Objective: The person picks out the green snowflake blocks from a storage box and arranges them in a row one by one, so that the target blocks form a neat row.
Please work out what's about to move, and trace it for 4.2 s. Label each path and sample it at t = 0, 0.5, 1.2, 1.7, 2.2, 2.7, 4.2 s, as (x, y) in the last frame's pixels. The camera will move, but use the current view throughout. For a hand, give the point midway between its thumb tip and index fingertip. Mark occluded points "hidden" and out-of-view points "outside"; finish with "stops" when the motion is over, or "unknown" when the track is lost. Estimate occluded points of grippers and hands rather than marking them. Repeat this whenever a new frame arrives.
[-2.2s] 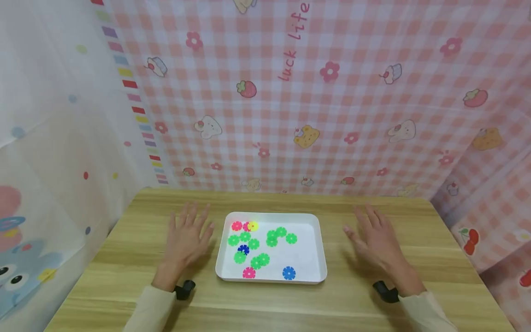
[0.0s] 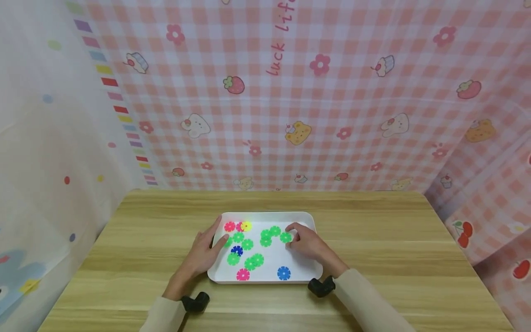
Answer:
green snowflake block: (286, 237) (284, 242) (285, 242) (284, 243) (284, 238) (308, 221) (327, 217)
right hand: (284, 235) (284, 238) (284, 239) (283, 239) (285, 233) (307, 217) (325, 215)

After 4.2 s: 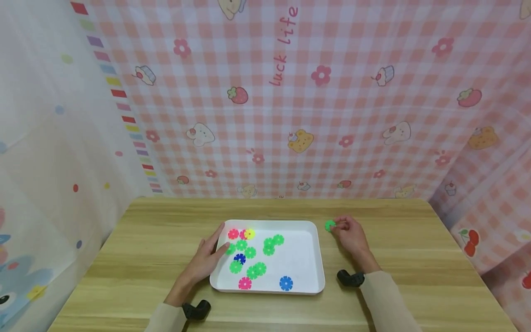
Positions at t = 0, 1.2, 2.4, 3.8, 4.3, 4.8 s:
right hand: (329, 222) (330, 222) (278, 226) (275, 236) stops

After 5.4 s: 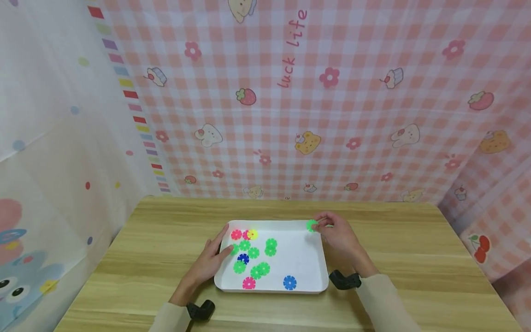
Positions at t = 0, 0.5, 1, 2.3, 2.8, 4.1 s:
green snowflake block: (312, 226) (340, 220) (346, 225) (347, 229) stops
right hand: (310, 221) (338, 216) (343, 221) (345, 225) (345, 224) (289, 229)

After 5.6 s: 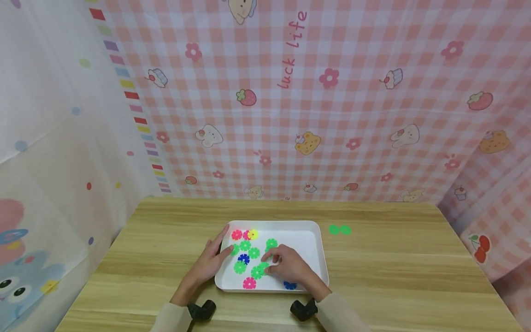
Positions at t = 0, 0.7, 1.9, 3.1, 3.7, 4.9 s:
green snowflake block: (264, 268) (265, 266) (293, 239) (352, 221) (358, 227) (357, 229)
right hand: (262, 263) (265, 261) (292, 234) (349, 216) (354, 221) (354, 224)

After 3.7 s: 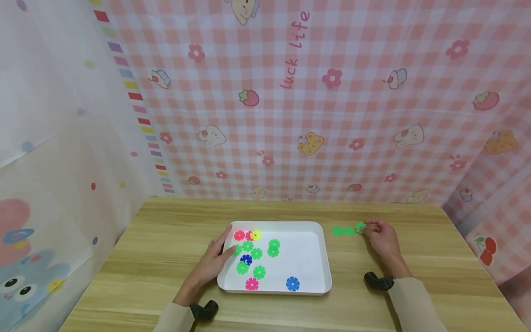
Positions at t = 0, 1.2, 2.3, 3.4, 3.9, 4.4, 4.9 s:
right hand: (357, 222) (357, 225) (337, 217) (273, 239) (271, 239) (271, 244) (272, 245)

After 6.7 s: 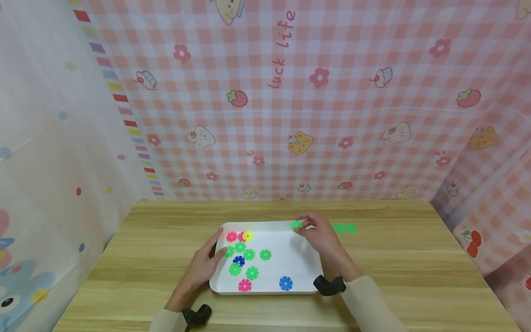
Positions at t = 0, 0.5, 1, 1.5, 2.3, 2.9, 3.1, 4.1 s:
green snowflake block: (297, 225) (328, 218) (357, 219) (364, 225) (362, 227) stops
right hand: (292, 221) (324, 212) (352, 213) (359, 218) (357, 222) (358, 220) (346, 215) (280, 224)

